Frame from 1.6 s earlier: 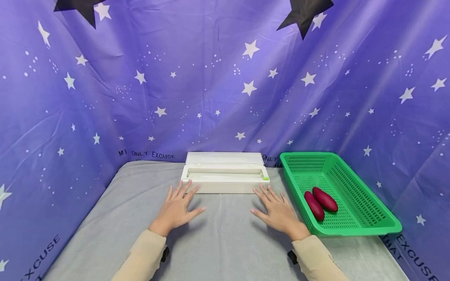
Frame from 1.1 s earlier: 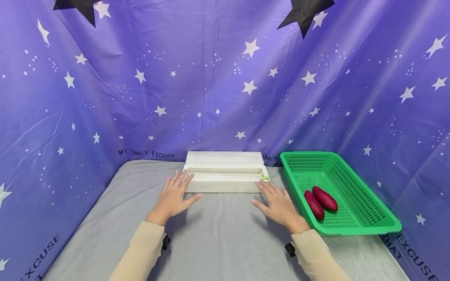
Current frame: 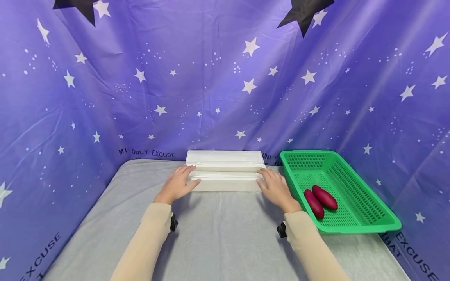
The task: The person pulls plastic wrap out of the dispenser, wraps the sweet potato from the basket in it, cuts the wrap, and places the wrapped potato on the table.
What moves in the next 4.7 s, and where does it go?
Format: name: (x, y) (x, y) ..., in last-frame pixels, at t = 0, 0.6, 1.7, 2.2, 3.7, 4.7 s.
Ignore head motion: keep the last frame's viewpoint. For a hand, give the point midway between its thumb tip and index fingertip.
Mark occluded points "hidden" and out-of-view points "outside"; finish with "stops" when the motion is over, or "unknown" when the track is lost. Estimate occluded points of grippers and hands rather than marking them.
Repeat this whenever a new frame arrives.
clear plastic wrap sheet: hidden hidden hidden (225, 176) (227, 168) (227, 162)
left hand: (200, 174) (197, 173) (197, 175) (197, 174) (194, 163) (193, 155)
right hand: (261, 176) (262, 174) (262, 176) (262, 176) (265, 163) (269, 157)

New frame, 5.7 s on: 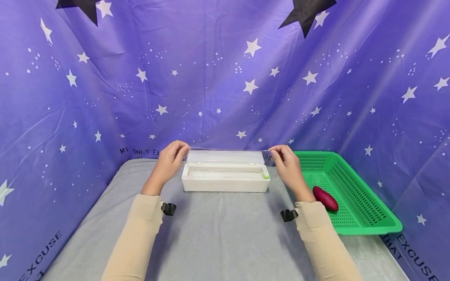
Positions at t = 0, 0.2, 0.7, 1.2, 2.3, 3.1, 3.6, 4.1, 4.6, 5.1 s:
clear plastic wrap sheet: (229, 159) (229, 158) (228, 155) (229, 153) (230, 157) (229, 169) (229, 183) (228, 193) (229, 201) (228, 207)
left hand: (190, 149) (189, 147) (187, 143) (184, 139) (182, 144) (189, 156) (190, 171) (192, 187) (194, 198) (192, 210)
right hand: (275, 151) (276, 150) (278, 146) (281, 143) (285, 149) (280, 163) (276, 177) (272, 191) (270, 204) (270, 216)

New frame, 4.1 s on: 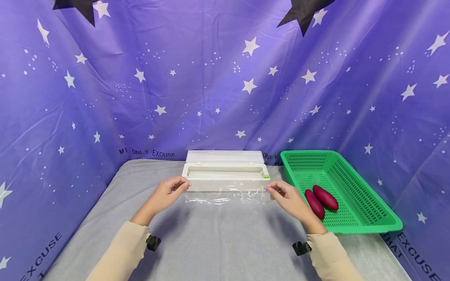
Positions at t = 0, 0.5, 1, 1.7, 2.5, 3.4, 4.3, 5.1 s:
clear plastic wrap sheet: (228, 193) (229, 201) (228, 207) (228, 214) (226, 220) (229, 223) stops
left hand: (191, 187) (193, 198) (192, 210) (193, 227) (194, 235) (195, 213) (211, 200) (228, 195)
right hand: (272, 190) (269, 203) (269, 215) (269, 229) (267, 238) (269, 217) (290, 191) (316, 176)

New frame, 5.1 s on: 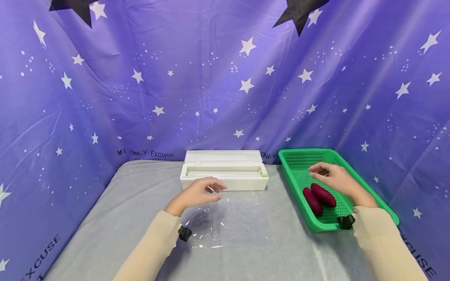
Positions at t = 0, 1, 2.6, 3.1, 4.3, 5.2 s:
plump purple sweet potato: (324, 195) (324, 195) hidden (321, 187) (300, 183) (280, 190)
left hand: (227, 194) (243, 191) (263, 193) (267, 191) (281, 185) (280, 187)
right hand: (313, 174) (327, 181) unknown

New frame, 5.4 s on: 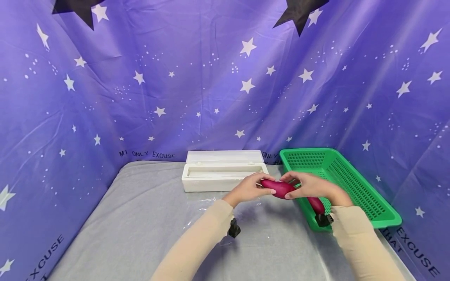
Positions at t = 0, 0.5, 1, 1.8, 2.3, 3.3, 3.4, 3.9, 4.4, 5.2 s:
plump purple sweet potato: (279, 189) (267, 187) (257, 188) (241, 196) (236, 206) (231, 228) stops
left hand: (279, 187) (266, 186) (255, 187) (238, 195) (234, 206) (228, 230) (228, 231) (227, 230) (222, 228) (213, 253)
right hand: (287, 190) (282, 191) (270, 191) (253, 199) (248, 208) (243, 230) (243, 231) (243, 231) (247, 230) (260, 248)

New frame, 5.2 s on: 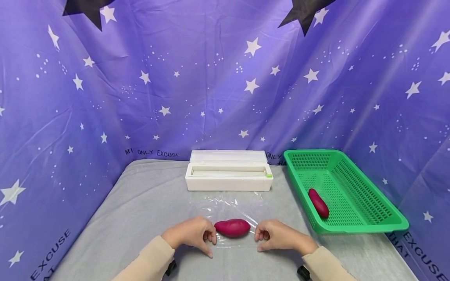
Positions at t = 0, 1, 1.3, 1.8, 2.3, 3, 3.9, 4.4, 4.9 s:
plump purple sweet potato: (233, 228) (233, 228) (233, 225) (233, 224) (232, 223) (232, 219) (233, 218) (232, 216) (232, 214)
clear plastic wrap sheet: (230, 216) (230, 213) (230, 212) (229, 211) (229, 209) (230, 204) (232, 203) stops
left hand: (215, 252) (216, 233) (215, 228) (217, 222) (217, 220) (216, 216) (234, 222) (233, 219) (232, 217)
right hand: (262, 248) (260, 235) (256, 228) (255, 225) (253, 220) (252, 220) (253, 220) (259, 210) (241, 216)

